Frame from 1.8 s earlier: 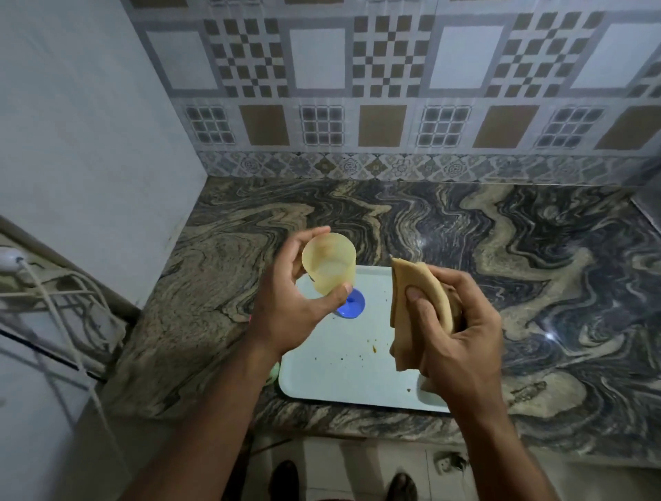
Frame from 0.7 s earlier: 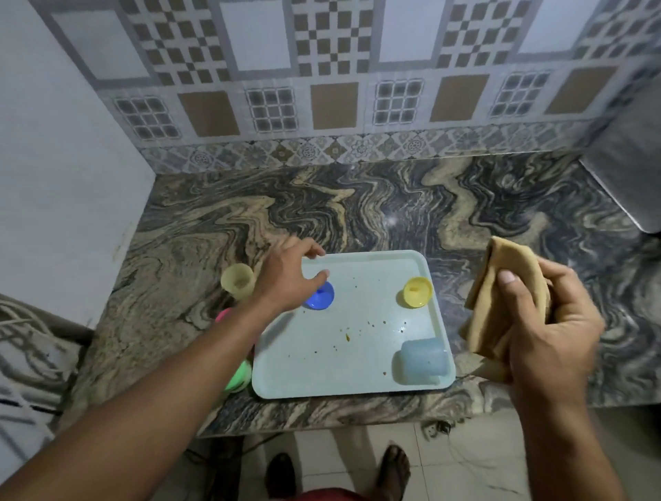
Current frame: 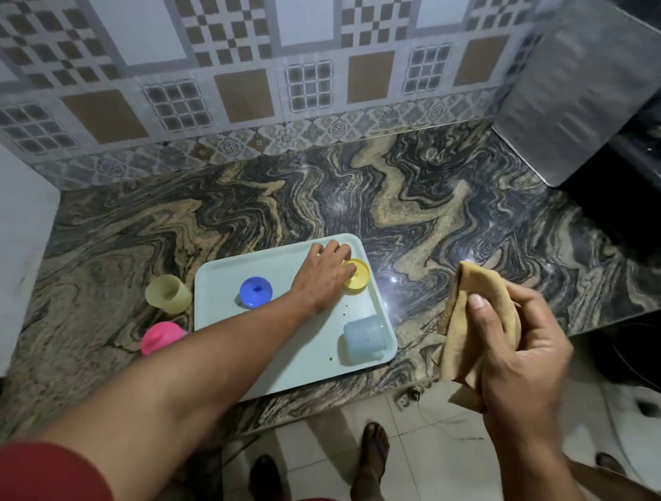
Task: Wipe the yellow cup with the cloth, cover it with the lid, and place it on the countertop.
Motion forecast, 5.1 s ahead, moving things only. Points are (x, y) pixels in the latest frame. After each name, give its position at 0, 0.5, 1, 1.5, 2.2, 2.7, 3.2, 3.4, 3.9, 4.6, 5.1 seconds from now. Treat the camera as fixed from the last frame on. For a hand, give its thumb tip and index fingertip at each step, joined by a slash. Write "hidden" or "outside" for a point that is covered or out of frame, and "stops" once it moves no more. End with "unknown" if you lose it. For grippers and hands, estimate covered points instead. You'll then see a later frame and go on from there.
yellow spouted lid: (356, 275) (351, 256) (269, 259) (232, 299) (209, 284) (213, 300) (192, 340) (189, 313) (200, 314) (213, 339) (191, 313)
tan cloth: (477, 320) (451, 315) (354, 300) (329, 273) (316, 282) (322, 294) (334, 290) (327, 295) (294, 320) (338, 268) (329, 294)
left hand: (336, 274)/(346, 272) (346, 260)/(347, 261) (295, 278)/(306, 263) (292, 302)/(295, 286) (286, 292)/(279, 269) (278, 292)/(277, 273) (259, 306)/(270, 292) (270, 307)/(285, 274) (316, 308)/(290, 270) (284, 325)/(285, 284) (271, 304)/(267, 273)
right hand: (476, 298)/(484, 291) (447, 289)/(455, 283) (352, 267)/(362, 265) (315, 243)/(332, 257) (301, 246)/(316, 251) (310, 265)/(320, 265) (319, 258)/(327, 260) (314, 259)/(321, 263) (304, 262)/(319, 317) (323, 232)/(335, 238) (319, 260)/(328, 266)

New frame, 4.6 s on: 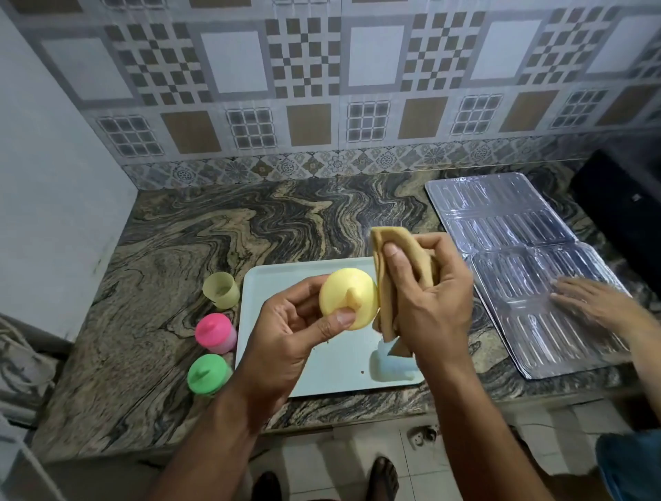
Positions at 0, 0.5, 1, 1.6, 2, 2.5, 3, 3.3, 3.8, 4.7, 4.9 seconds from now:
yellow spouted lid: (349, 297) (341, 279) (339, 267) (357, 278) (352, 275) (361, 302) (351, 288) (361, 279) (364, 271) (324, 264) (337, 273)
tan cloth: (400, 277) (389, 298) (380, 298) (393, 278) (409, 287) (400, 280) (397, 297) (404, 296) (404, 291) (397, 326) (385, 316)
left hand: (354, 316)/(354, 284) (342, 299)/(342, 272) (350, 289)/(336, 278) (356, 303)/(351, 291) (345, 294)/(343, 270) (353, 309)/(362, 289) (345, 289)/(355, 269) (367, 299)/(357, 278) (363, 303)/(355, 298) (337, 295)/(327, 291) (359, 306)/(342, 297)
right hand: (391, 244)/(400, 251) (385, 268)/(391, 274) (370, 279)/(370, 266) (383, 257)/(391, 261) (405, 259)/(413, 261) (386, 260)/(391, 256) (380, 267)/(388, 273) (391, 266)/(398, 266) (393, 261)/(398, 267) (383, 294)/(385, 304) (382, 279)/(380, 293)

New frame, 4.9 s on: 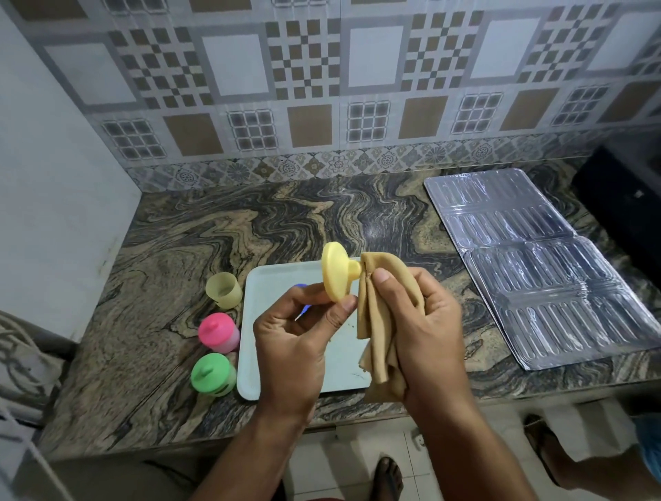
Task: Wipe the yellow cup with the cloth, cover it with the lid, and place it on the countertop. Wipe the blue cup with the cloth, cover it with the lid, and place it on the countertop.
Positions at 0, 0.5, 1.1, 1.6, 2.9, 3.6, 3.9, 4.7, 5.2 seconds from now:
yellow spouted lid: (337, 271) (346, 279) (326, 266) (341, 291) (338, 278) (333, 292) (235, 267) (223, 281) (224, 282)
tan cloth: (385, 313) (382, 288) (386, 308) (393, 299) (381, 337) (371, 320) (352, 316) (333, 327) (336, 329)
left hand: (358, 303)/(342, 294) (350, 310)/(337, 311) (350, 294)/(326, 295) (335, 319)/(318, 312) (330, 301)/(338, 279) (318, 305)/(315, 283) (231, 267)/(222, 265) (225, 280)/(213, 281) (227, 280)/(214, 279)
right hand: (381, 276)/(380, 290) (368, 262)/(381, 277) (382, 270)/(388, 288) (378, 260)/(386, 271) (359, 320)/(368, 312) (346, 305)/(350, 300) (334, 301)/(342, 301) (316, 313)/(320, 312) (318, 314)/(324, 311)

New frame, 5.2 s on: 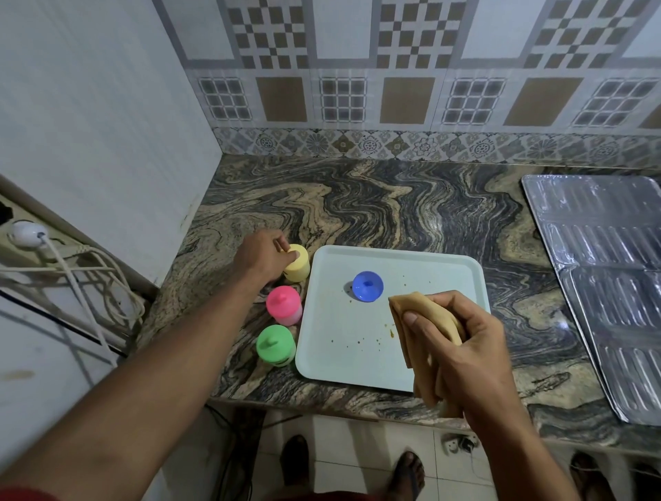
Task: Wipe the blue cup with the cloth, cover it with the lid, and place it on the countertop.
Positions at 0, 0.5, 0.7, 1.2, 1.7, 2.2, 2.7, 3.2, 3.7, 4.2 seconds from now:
tan cloth: (426, 337) (556, 346) (605, 382) (637, 439) (578, 383) (535, 327) (552, 346) (558, 354) (542, 305) (552, 332)
translucent blue cup: hidden (478, 370) (478, 370) (485, 366) (504, 328) (488, 328) (479, 310) (485, 295) (483, 309) (466, 275)
left hand: (298, 255)/(287, 252) (347, 265)/(345, 255) (423, 339)/(447, 317) (457, 367)/(494, 343) (490, 358)/(489, 291) (492, 360)/(477, 290) (479, 346)/(443, 276) (494, 334)/(455, 257) (488, 345)/(458, 277) (466, 315)/(417, 256)
right hand: (406, 315)/(415, 314) (544, 316)/(554, 319) (593, 345)/(604, 346) (632, 397)/(638, 399) (570, 360)/(586, 349) (518, 306)/(539, 309) (527, 318)/(546, 328) (540, 323)/(565, 324) (526, 275)/(544, 286) (541, 302)/(567, 302)

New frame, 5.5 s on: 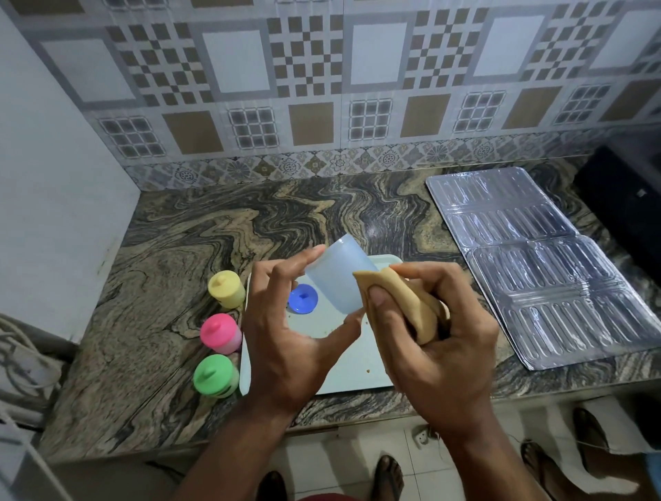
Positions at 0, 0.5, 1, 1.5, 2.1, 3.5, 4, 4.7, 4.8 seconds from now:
tan cloth: (400, 303) (403, 277) (414, 294) (362, 301) (400, 301) (393, 269) (380, 295) (362, 272) (354, 290)
translucent blue cup: (342, 274) (351, 287) (343, 281) (336, 273) (340, 275) (345, 281) (316, 268) (294, 269) (284, 266)
left hand: (363, 308)/(319, 249) (362, 319)/(324, 263) (361, 314)/(321, 259) (354, 314)/(339, 260) (366, 305)/(323, 248) (359, 312)/(320, 259) (341, 298)/(291, 248) (313, 305)/(261, 265) (305, 300)/(252, 261)
right hand: (375, 287)/(395, 277) (383, 249)/(400, 259) (407, 265)/(414, 262) (334, 292)/(347, 284) (378, 287)/(389, 280) (375, 244)/(383, 247) (362, 275)/(372, 268) (347, 247)/(354, 245) (338, 267)/(347, 259)

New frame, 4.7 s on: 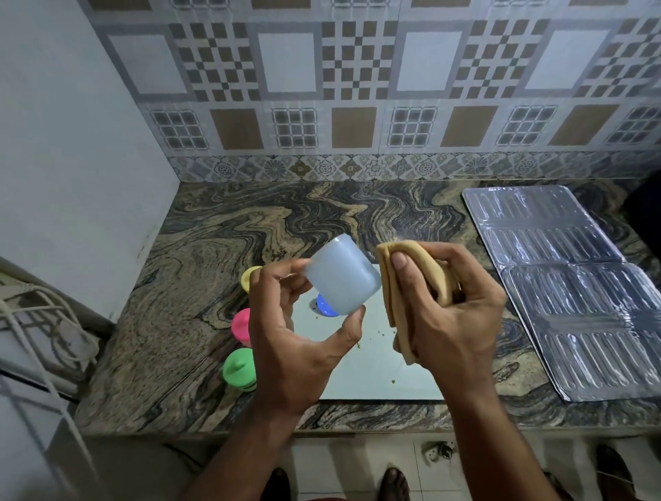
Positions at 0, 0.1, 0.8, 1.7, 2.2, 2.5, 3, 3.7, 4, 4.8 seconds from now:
tan cloth: (413, 283) (405, 301) (410, 274) (408, 300) (411, 290) (413, 301) (410, 310) (404, 282) (397, 287) (427, 298)
translucent blue cup: (342, 274) (332, 269) (354, 286) (357, 287) (353, 291) (353, 272) (361, 268) (295, 248) (272, 246) (267, 254)
left hand: (358, 312)/(310, 266) (352, 305)/(301, 261) (367, 319)/(323, 267) (365, 293)/(336, 273) (345, 279)/(354, 263) (339, 272)/(363, 261) (366, 272)/(345, 285) (311, 265)/(287, 233) (283, 259)/(266, 236) (334, 307)/(331, 296)
right hand: (400, 256)/(407, 255) (391, 276)/(399, 269) (392, 251)/(399, 250) (389, 272)/(399, 266) (397, 262)/(407, 251) (396, 280)/(408, 267) (396, 294)/(415, 280) (391, 264)/(398, 255) (388, 270)/(396, 261) (420, 279)/(427, 273)

